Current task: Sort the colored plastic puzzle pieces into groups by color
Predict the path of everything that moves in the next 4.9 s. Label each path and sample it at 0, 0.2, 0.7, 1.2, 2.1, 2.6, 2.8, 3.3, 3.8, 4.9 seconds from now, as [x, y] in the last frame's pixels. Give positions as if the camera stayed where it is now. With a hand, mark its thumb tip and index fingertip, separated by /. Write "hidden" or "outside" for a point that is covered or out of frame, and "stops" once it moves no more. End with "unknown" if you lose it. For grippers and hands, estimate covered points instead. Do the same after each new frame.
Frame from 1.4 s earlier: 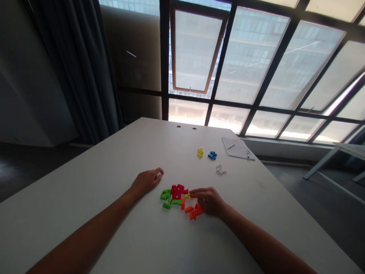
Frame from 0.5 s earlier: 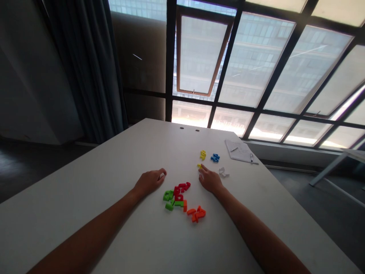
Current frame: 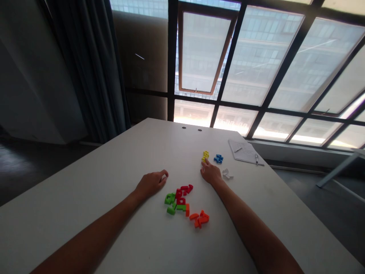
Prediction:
small red puzzle piece: [190, 187] [190, 187] [189, 189] [189, 185] [189, 172] [190, 154] [191, 151] stops
red puzzle piece: [184, 189] [184, 189] [184, 189] [184, 189] [184, 189] [184, 189] [184, 189] [184, 189] [185, 187] [191, 158]
right hand: [202, 168]/[202, 162] [203, 168]/[202, 159] [197, 191]/[188, 189] [197, 187]/[189, 182] [193, 183]/[186, 173] [186, 161]/[189, 154] [187, 157]/[189, 152] [187, 164]/[183, 160] [193, 186]/[187, 187] [186, 168]/[188, 163]

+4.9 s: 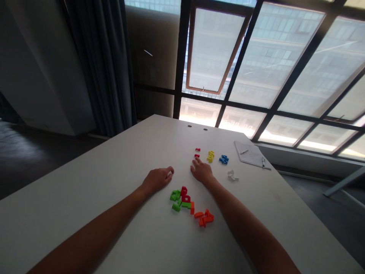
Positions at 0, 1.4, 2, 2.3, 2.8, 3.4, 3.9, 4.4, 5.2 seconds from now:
red block puzzle piece: [184, 191] [184, 191] [189, 179] [195, 169] [198, 157] [199, 155] stops
right hand: [192, 166]/[194, 162] [195, 192]/[186, 192] [198, 185]/[187, 180] [198, 178]/[194, 169] [197, 164]/[197, 159] [196, 162]/[198, 160] [198, 160]/[197, 156] [195, 171]/[191, 167] [193, 194]/[187, 197]

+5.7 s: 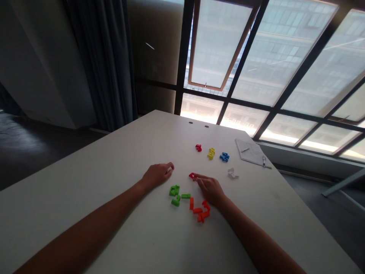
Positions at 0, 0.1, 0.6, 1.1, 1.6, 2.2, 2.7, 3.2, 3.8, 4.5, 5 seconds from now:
red puzzle piece with hole: [193, 176] [194, 173] [193, 154] [195, 149] stops
small green puzzle piece: [177, 189] [177, 189] [177, 189] [177, 189] [177, 189] [177, 189] [178, 189] [192, 173] [194, 163] stops
green bar puzzle piece: [186, 196] [186, 196] [186, 196] [186, 196] [186, 196] [186, 196] [186, 196] [186, 196] [186, 196] [186, 196] [195, 171]
right hand: [197, 180]/[191, 180] [198, 179]/[192, 178] [191, 163]/[192, 153] [188, 154]/[194, 148] [189, 162]/[185, 158] [187, 188]/[181, 186] [188, 183]/[177, 189] [197, 172]/[191, 172] [195, 171]/[196, 160] [186, 197]/[185, 198] [196, 177]/[193, 170]

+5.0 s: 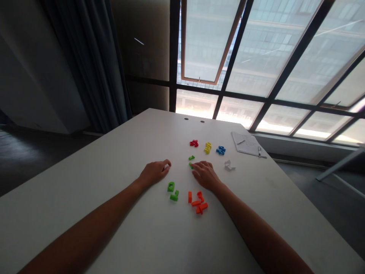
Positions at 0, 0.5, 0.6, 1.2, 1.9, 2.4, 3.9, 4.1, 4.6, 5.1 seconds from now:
green bar puzzle piece: [191, 165] [193, 161] [193, 161] [195, 158] stops
green angled puzzle piece: [175, 196] [175, 196] [175, 196] [174, 197] [189, 162] [189, 159] stops
green puzzle piece with hole: [171, 186] [171, 186] [171, 186] [171, 186] [171, 186] [171, 186] [191, 162] stops
orange notched puzzle piece: [201, 196] [201, 196] [201, 196] [201, 196] [201, 196] [201, 196] [201, 196] [201, 196] [205, 192] [204, 176]
right hand: [193, 171]/[190, 165] [194, 172]/[193, 164] [195, 172]/[193, 163] [184, 192]/[173, 195] [198, 170]/[191, 163] [194, 172]/[186, 168] [194, 172]/[190, 161] [194, 171]/[191, 162] [208, 196]/[203, 189] [206, 179]/[205, 175]

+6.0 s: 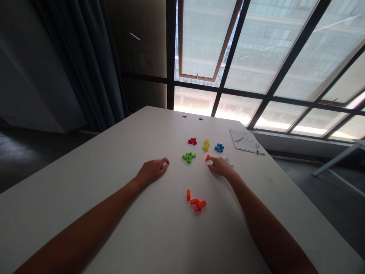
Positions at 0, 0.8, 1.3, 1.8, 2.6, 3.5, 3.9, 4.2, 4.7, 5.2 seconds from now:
orange bar puzzle piece: [188, 195] [188, 196] [197, 177] [205, 167] [205, 167] [205, 167] [206, 168] [206, 166] [206, 166] [204, 162]
right hand: [209, 166]/[207, 160] [201, 202]/[186, 192] [204, 185]/[197, 177] [210, 161]/[209, 152] [211, 160]/[209, 153] [213, 162]/[209, 157] [210, 169]/[203, 167] [209, 166]/[205, 164] [207, 169]/[204, 167] [207, 162]/[205, 163]

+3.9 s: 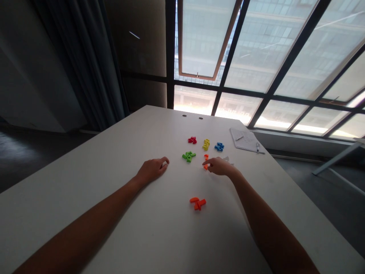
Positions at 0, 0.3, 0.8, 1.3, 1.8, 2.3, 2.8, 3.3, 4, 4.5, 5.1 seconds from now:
orange bar puzzle piece: [206, 167] [206, 165] [206, 165] [204, 161] stops
orange curved puzzle piece: [194, 202] [194, 202] [194, 202] [194, 202] [194, 202] [193, 201] [211, 170] [210, 161] stops
orange L-shaped puzzle piece: [201, 203] [201, 203] [201, 203] [201, 203] [201, 203] [201, 203] [201, 203] [201, 203] [204, 191] [208, 166] [208, 163]
right hand: [210, 168]/[203, 166] [209, 165]/[205, 163] [207, 168]/[204, 166] [207, 161]/[205, 162] [207, 163]/[205, 163] [194, 202]/[192, 198] [211, 169]/[215, 171] [212, 157]/[216, 161] [210, 192]/[208, 190] [213, 166]/[213, 168] [211, 177]/[210, 181]

